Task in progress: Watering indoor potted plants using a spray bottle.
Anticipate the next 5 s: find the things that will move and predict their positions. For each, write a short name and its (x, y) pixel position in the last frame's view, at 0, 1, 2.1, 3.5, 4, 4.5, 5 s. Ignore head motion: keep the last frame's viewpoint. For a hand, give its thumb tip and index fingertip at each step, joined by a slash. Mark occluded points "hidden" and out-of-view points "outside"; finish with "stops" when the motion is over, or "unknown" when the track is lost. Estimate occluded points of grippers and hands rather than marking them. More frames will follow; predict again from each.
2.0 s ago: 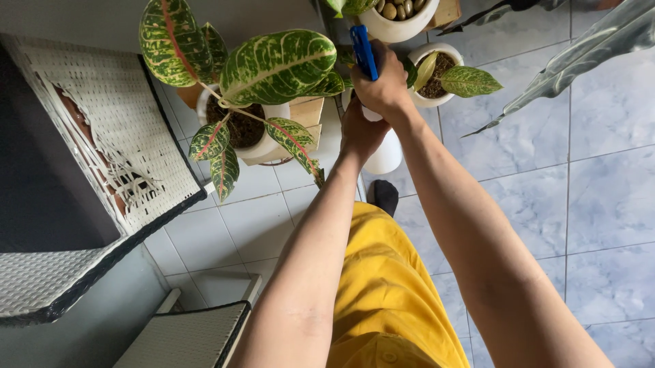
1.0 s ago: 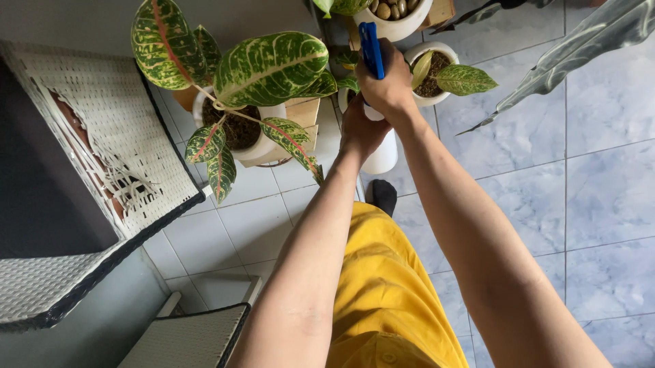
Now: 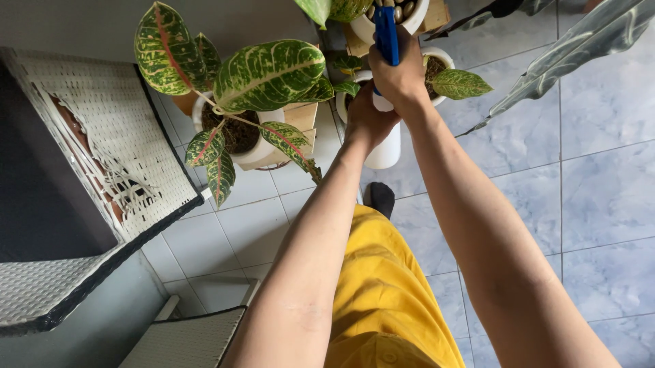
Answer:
white spray bottle with blue trigger head: (384, 99) (408, 92) (371, 161) (355, 165) (344, 165) (322, 171) (310, 176)
left hand: (412, 106)/(387, 77) (433, 110)/(411, 61) (394, 172)/(373, 139) (369, 193)/(357, 135) (362, 190)/(347, 136) (332, 195)/(324, 145) (315, 183)/(323, 152)
right hand: (376, 47)/(378, 37) (417, 37)/(425, 28) (361, 120)/(365, 111) (355, 125)/(354, 105) (337, 126)/(337, 106) (298, 140)/(292, 123) (296, 140)/(292, 124)

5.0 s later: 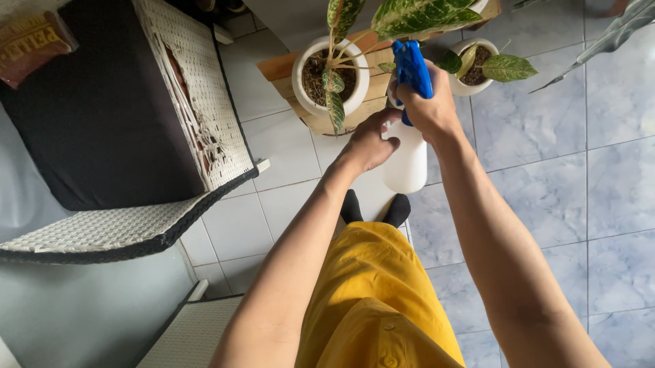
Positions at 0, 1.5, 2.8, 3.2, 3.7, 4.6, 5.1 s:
white spray bottle with blue trigger head: (407, 125) (386, 106) (372, 114) (371, 119) (376, 142) (370, 160) (369, 167)
left hand: (396, 142)/(402, 115) (327, 24)/(312, 17) (292, 50)/(278, 47) (288, 52)/(276, 50) unknown
right hand: (401, 89)/(396, 76) (377, 67)/(370, 47) (359, 77)/(362, 68) (358, 83)/(361, 73) (359, 113)/(361, 103) (348, 137)/(346, 127) (346, 145)/(344, 135)

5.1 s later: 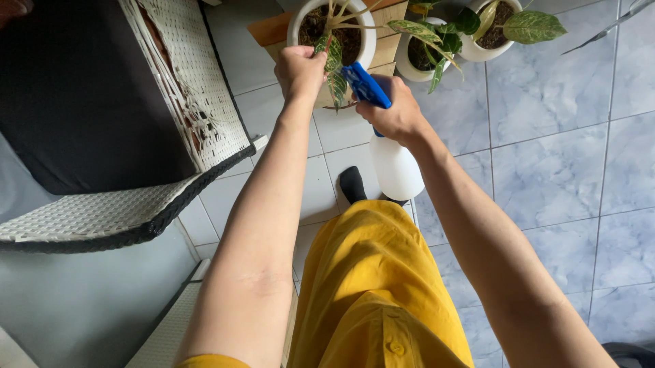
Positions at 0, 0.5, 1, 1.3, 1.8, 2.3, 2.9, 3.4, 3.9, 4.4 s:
white spray bottle with blue trigger head: (385, 135) (388, 129) (395, 127) (414, 129) (498, 124) (465, 125) (448, 107) (412, 118) (380, 123) (379, 126)
left hand: (322, 52)/(319, 52) (326, 53)/(325, 59) (329, 40)/(315, 37) (360, 20)/(356, 30) (428, 28)/(416, 43) (392, 48)/(394, 44) (395, 38)/(400, 39) (341, 81)/(349, 79) (302, 67)/(302, 63) (303, 66)/(304, 61)
right hand: (359, 108)/(357, 98) (368, 102)/(368, 89) (379, 99)/(377, 83) (400, 101)/(398, 83) (482, 97)/(470, 76) (438, 101)/(432, 84) (427, 82)/(421, 68) (388, 97)/(378, 77) (348, 105)/(344, 93) (345, 109)/(342, 96)

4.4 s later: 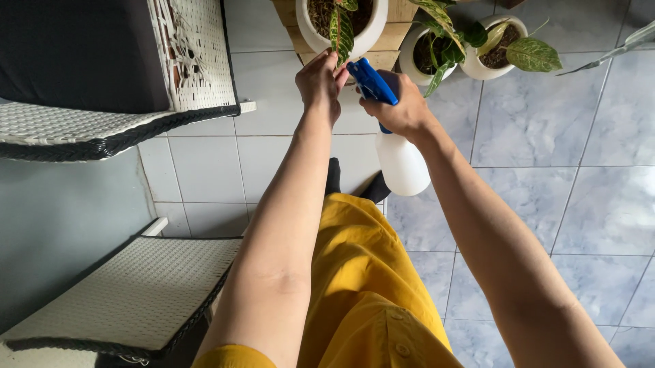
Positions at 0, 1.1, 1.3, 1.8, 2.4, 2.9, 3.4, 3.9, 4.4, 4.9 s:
white spray bottle with blue trigger head: (391, 130) (395, 117) (399, 119) (393, 112) (403, 115) (402, 113) (390, 124) (393, 136) (400, 137) (395, 128)
left hand: (332, 53)/(334, 49) (348, 42)/(351, 43) (344, 26)/(347, 26) (355, 22)/(355, 13) (352, 34)/(350, 30) (354, 15)/(357, 13) (357, 51)/(357, 45) (376, 61)/(376, 54) (383, 67)/(383, 59) (372, 63)/(373, 56)
right hand: (365, 104)/(365, 91) (377, 88)/(378, 75) (379, 89)/(381, 75) (379, 84)/(381, 71) (395, 81)/(396, 70) (392, 82)/(394, 71) (381, 94)/(385, 83) (382, 103)/(389, 95) (390, 105)/(395, 96) (387, 97)/(389, 87)

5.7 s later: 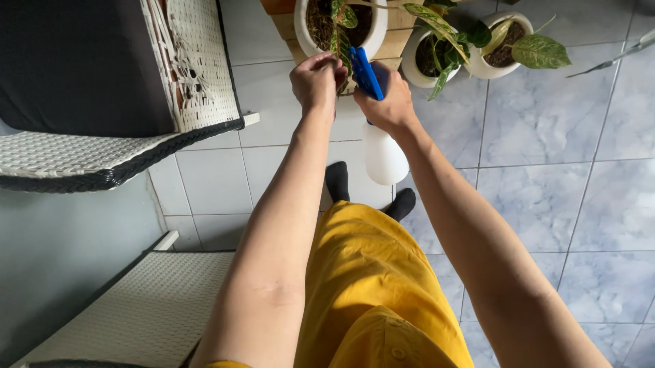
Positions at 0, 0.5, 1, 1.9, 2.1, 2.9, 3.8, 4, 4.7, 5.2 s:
white spray bottle with blue trigger head: (378, 120) (389, 111) (392, 108) (387, 109) (387, 113) (450, 142) (437, 137) (436, 136) (435, 139) (429, 139)
left hand: (336, 59)/(335, 51) (340, 52)/(339, 47) (371, 58)/(370, 42) (356, 51)/(350, 43) (355, 53)/(351, 44) (441, 104)/(436, 98) (433, 107)/(433, 102) (432, 108)/(434, 104) (430, 113)/(433, 108) (423, 113)/(427, 109)
right hand: (359, 90)/(361, 79) (379, 80)/(379, 73) (382, 69)/(384, 69) (375, 79)/(375, 69) (374, 85)/(374, 73) (451, 119)/(453, 112) (439, 116)/(441, 114) (437, 115)/(440, 113) (434, 119)/(437, 115) (427, 120)/(431, 115)

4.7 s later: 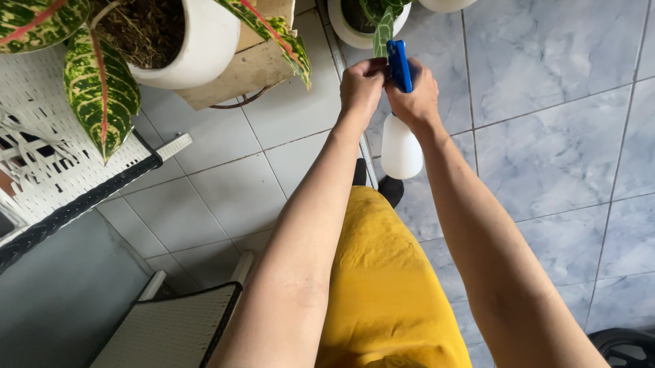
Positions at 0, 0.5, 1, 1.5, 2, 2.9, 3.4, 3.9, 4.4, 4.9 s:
white spray bottle with blue trigger head: (400, 111) (394, 111) (373, 105) (368, 110) (387, 108) (406, 99) (402, 98) (404, 100) (420, 42) outside
left hand: (383, 70)/(388, 59) (373, 73)/(379, 64) (356, 73)/(364, 66) (342, 73)/(353, 75) (372, 71)/(378, 67) (394, 55)/(399, 53) (391, 53)/(395, 50) (394, 55)/(398, 53) outside outside
right hand: (389, 80)/(394, 71) (380, 84)/(387, 72) (359, 79)/(368, 71) (343, 81)/(362, 77) (379, 77)/(388, 72) (394, 66)/(404, 57) (391, 69)/(402, 55) (395, 69)/(408, 58) (421, 5)/outside outside

